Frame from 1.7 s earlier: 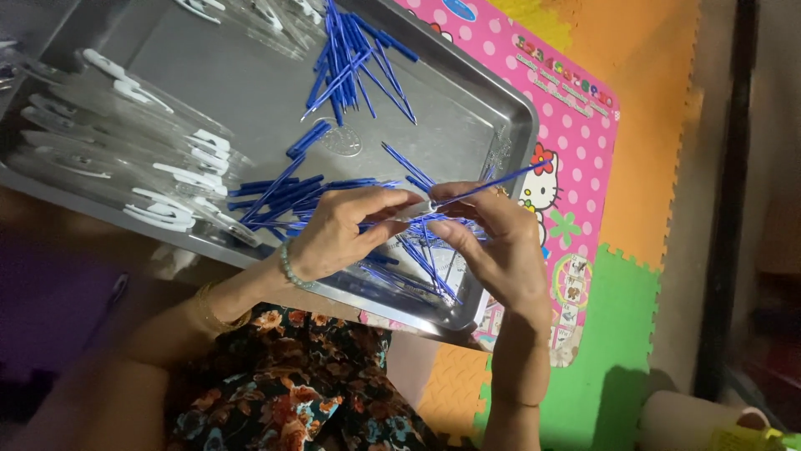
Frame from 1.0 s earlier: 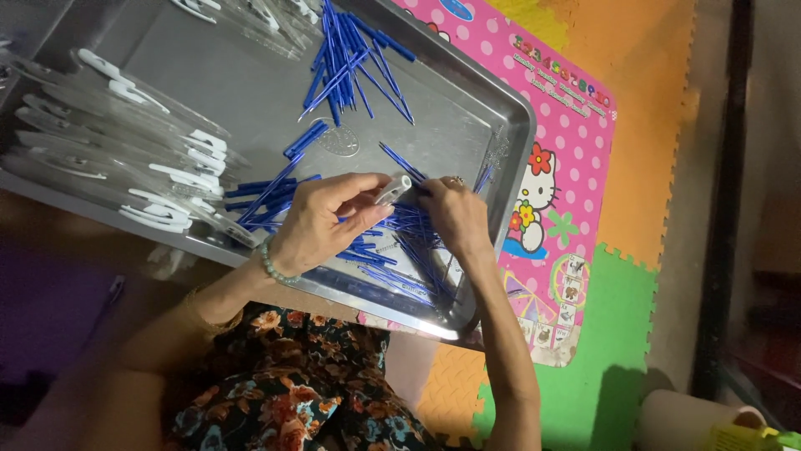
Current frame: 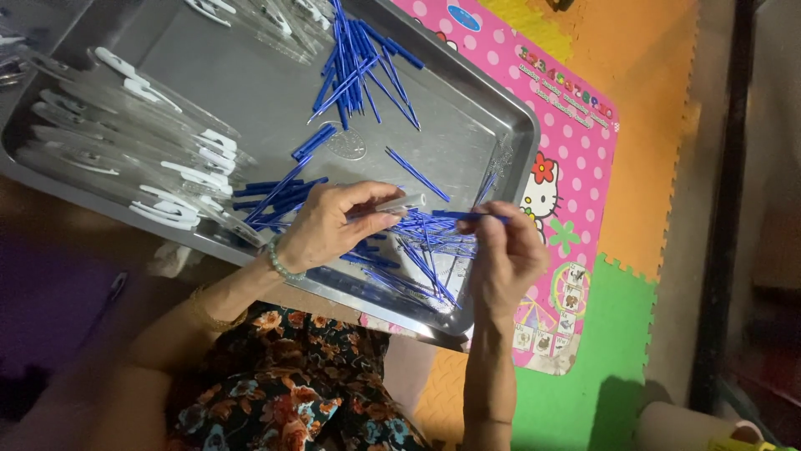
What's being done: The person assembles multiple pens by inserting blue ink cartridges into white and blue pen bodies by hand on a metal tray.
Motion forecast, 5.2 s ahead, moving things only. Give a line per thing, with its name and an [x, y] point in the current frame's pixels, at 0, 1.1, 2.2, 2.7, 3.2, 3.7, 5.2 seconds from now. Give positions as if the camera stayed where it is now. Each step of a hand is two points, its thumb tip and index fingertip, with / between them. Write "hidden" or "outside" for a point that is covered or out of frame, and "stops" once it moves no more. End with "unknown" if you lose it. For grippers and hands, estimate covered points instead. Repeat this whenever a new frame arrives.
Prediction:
clear pen barrel with white clip: [390, 205] [402, 228] [295, 195] hidden hidden hidden hidden
blue pen plunger: [468, 215] [452, 226] hidden hidden hidden hidden hidden
thin blue ink cartridge: [419, 174] [419, 174] [419, 174] [419, 174] [434, 177] [417, 248] [365, 151]
left hand: [397, 217]/[407, 194] [401, 235]/[418, 218] [301, 209]/[326, 193] unknown
right hand: [485, 219]/[487, 207] [460, 230]/[464, 212] [512, 244]/[528, 212] [440, 203]/[444, 187] [457, 197]/[451, 188] [407, 263]/[402, 255] [422, 215]/[418, 211]

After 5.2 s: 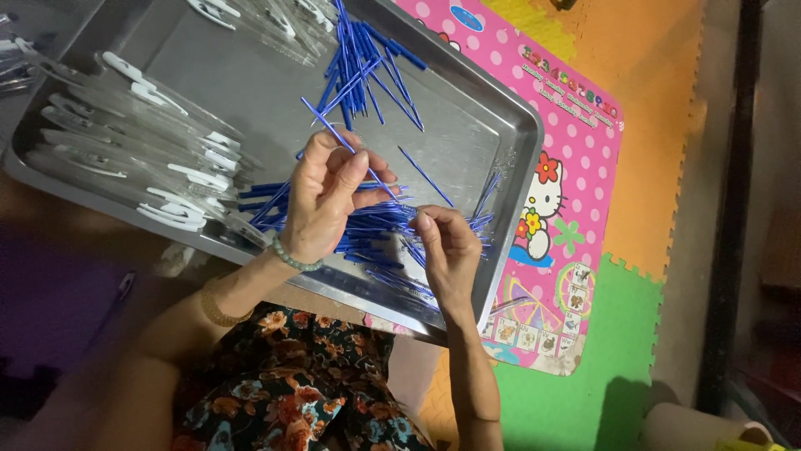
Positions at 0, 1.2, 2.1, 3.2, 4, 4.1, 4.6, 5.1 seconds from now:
thin blue ink cartridge: [353, 152] [356, 163] [238, 137] [359, 148] [415, 189] [409, 195] hidden hidden
clear pen barrel with white clip: hidden hidden [275, 68] [401, 233] [399, 232] [396, 231] [326, 192] [337, 185]
left hand: [363, 158]/[363, 147] [366, 168]/[365, 159] [271, 147]/[266, 131] [380, 163]/[388, 127] [412, 198]/[426, 190] [408, 198]/[424, 195] [334, 190]/[339, 154] [337, 193]/[355, 168]
right hand: [420, 215]/[416, 211] [398, 207]/[408, 199] [320, 98]/[318, 84] [410, 248]/[411, 239] [391, 249]/[395, 246] [386, 248]/[390, 246] [370, 117]/[367, 106] [397, 138]/[400, 134]

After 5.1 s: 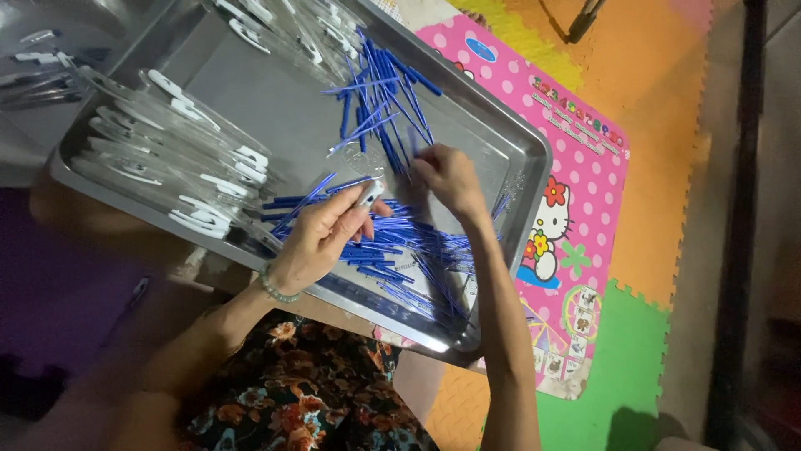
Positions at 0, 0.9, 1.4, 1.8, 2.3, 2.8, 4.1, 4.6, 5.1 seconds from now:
clear pen barrel with white clip: [362, 204] [391, 218] [408, 225] [407, 227] [408, 228] [406, 230] [410, 214] hidden hidden
blue pen plunger: [414, 148] [428, 236] [475, 205] [465, 211] [466, 223] [460, 226] hidden hidden hidden
thin blue ink cartridge: [441, 196] [441, 196] [441, 196] [441, 196] [441, 196] [441, 196] [441, 196] [441, 196] [460, 203]
left hand: [362, 212]/[379, 188] [413, 229]/[416, 216] [418, 225]/[439, 206] [417, 231]/[442, 206] [416, 235]/[432, 221] [413, 237]/[428, 225] [391, 227]/[418, 208] unknown
right hand: [415, 161]/[417, 157] [419, 248]/[418, 239] [481, 204]/[471, 189] [463, 212]/[464, 200] [452, 225]/[459, 215] [440, 228]/[446, 219] [483, 235]/[503, 192] [457, 214]/[458, 199] [474, 223]/[469, 217]

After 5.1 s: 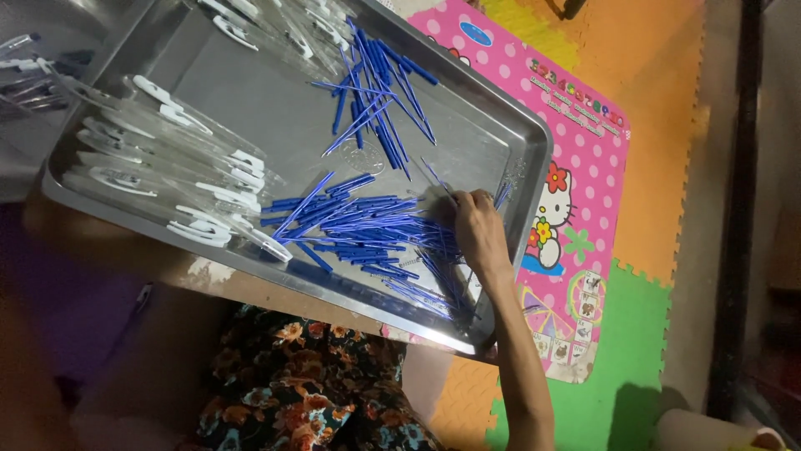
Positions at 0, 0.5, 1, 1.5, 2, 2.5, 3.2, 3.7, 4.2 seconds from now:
thin blue ink cartridge: [441, 183] [411, 240] [380, 185] [395, 188] [400, 196] [424, 227] [477, 228] [503, 254] [514, 255]
clear pen barrel with white clip: hidden hidden hidden hidden hidden hidden hidden [349, 137] [377, 174]
left hand: [75, 205]/[112, 179] [380, 233]/[390, 230] [369, 185]/[384, 179] [380, 180]/[394, 166] [386, 187]/[401, 174] [410, 230]/[430, 220] [259, 65]/[261, 75] [339, 124]/[338, 112] [358, 161]/[359, 155]
right hand: [461, 204]/[456, 197] [413, 237]/[414, 216] [417, 199]/[421, 194] [393, 242]/[393, 236] [394, 244]/[394, 237] [377, 247]/[380, 238] [427, 232]/[428, 221] [448, 209]/[457, 204] [464, 209]/[473, 206]

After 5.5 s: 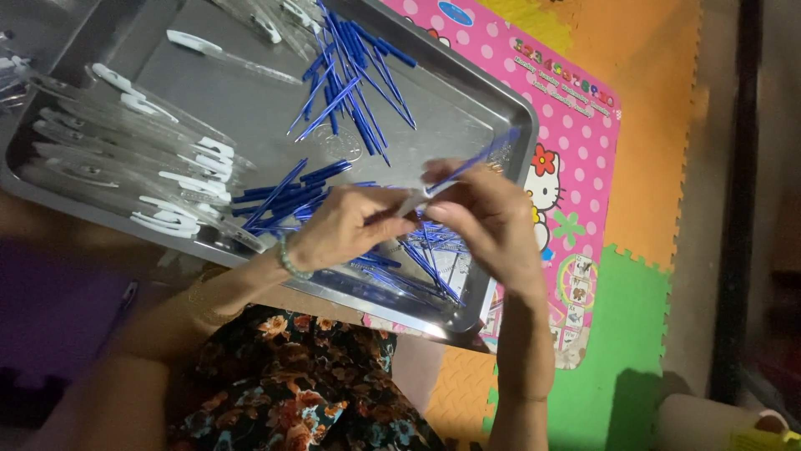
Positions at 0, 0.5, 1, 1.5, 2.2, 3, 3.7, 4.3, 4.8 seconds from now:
clear pen barrel with white clip: [403, 208] [262, 178] [236, 189] [322, 197] [353, 206] [372, 231] stops
blue pen plunger: hidden hidden hidden [371, 185] [417, 220] [432, 214] [430, 212] [426, 220] [424, 217]
left hand: [410, 226]/[415, 216] [269, 173]/[283, 122] [237, 189]/[252, 133] [332, 210]/[346, 182] [385, 215]/[387, 203] [380, 236]/[412, 210] [376, 229]/[406, 209] [380, 237]/[403, 220] [379, 236]/[405, 216]
right hand: [434, 207]/[432, 171] [346, 135]/[345, 121] [318, 155]/[311, 146] [375, 196]/[375, 181] [425, 226]/[427, 215] [456, 205]/[457, 195] [439, 204]/[443, 193] [421, 214]/[427, 206] [425, 208]/[427, 203]

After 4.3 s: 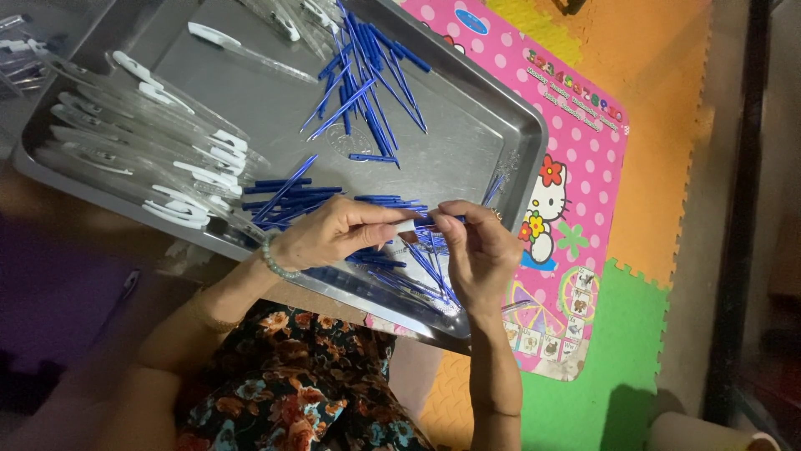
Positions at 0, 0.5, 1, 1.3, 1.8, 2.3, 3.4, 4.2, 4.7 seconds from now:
clear pen barrel with white clip: [386, 231] [384, 228] [384, 229] [385, 223] [389, 223] [396, 226] [390, 216] [376, 208] outside
blue pen plunger: [441, 220] [439, 217] [437, 218] [468, 209] [448, 214] [436, 221] [421, 198] [411, 190] hidden
left hand: [396, 234]/[417, 220] [394, 233]/[420, 215] [396, 239]/[420, 219] [391, 234]/[413, 210] [394, 233]/[418, 210] [400, 232]/[413, 232] [386, 212]/[409, 211] [356, 210]/[365, 233] outside
right hand: [437, 214]/[443, 207] [441, 208]/[443, 204] [431, 209]/[439, 205] [469, 198]/[476, 195] [451, 204]/[455, 200] [427, 220]/[425, 209] [435, 210]/[429, 186] [427, 207]/[433, 165] [469, 225]/[468, 206]

